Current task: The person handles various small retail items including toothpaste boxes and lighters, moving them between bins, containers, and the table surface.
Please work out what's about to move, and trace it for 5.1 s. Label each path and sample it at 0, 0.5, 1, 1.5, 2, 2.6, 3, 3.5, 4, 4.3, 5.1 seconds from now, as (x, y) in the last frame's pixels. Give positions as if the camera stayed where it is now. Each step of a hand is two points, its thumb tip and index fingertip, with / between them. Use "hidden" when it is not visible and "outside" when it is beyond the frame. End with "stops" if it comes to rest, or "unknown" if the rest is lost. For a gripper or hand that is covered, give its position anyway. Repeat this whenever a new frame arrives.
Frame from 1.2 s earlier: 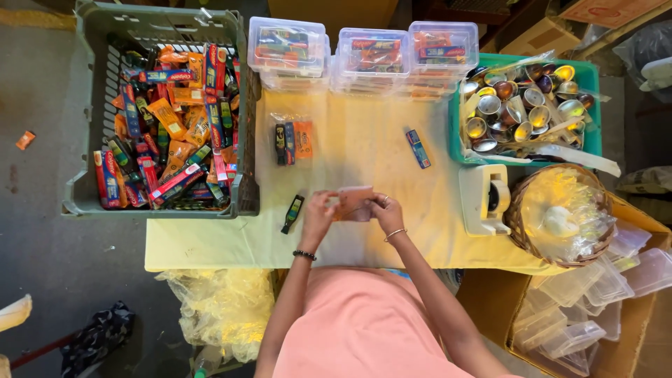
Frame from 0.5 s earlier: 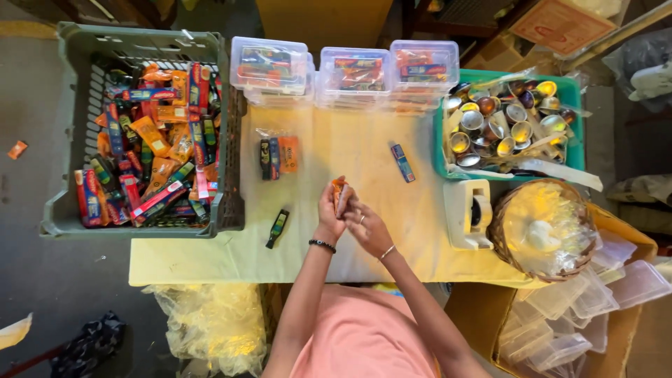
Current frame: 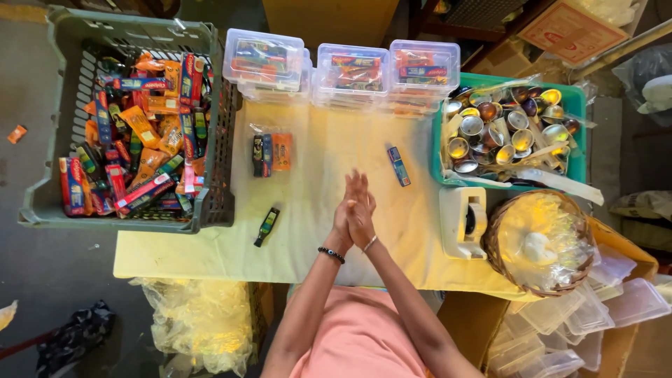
clear plastic pouch with orange packet and toiletries: (344, 202) (352, 203) (359, 203) (340, 205) (344, 207) (342, 202) (342, 206) (334, 203) (333, 206) (332, 205) (318, 203)
left hand: (351, 189)/(360, 176) (348, 194)/(360, 182) (349, 191)/(357, 192) (339, 197)/(348, 191) (339, 198)/(345, 199) (335, 199)/(339, 200) (333, 200)/(339, 202) (331, 199)/(337, 200) (321, 198)/(331, 198) stops
right hand: (352, 196)/(354, 175) (343, 188)/(347, 164) (365, 187)/(355, 180) (343, 203)/(341, 182) (345, 191)/(345, 194) (344, 188)/(347, 205) (351, 189)/(348, 211) (336, 192)/(337, 197) (343, 192)/(336, 198) (340, 189)/(328, 190) (315, 194)/(308, 188)

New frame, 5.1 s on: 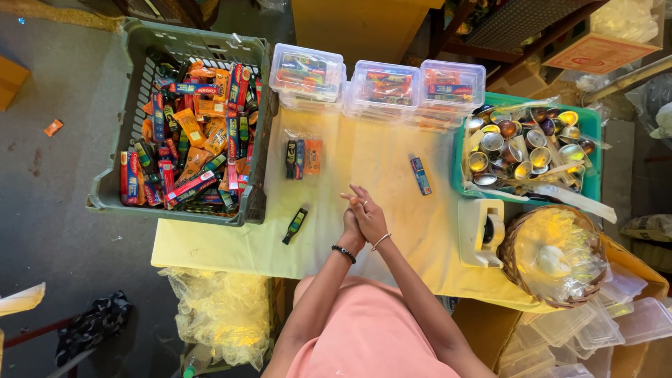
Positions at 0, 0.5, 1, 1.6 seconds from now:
right hand: (356, 196)/(347, 191) (354, 194)/(352, 179) (350, 198)/(343, 188) (352, 190)/(348, 177)

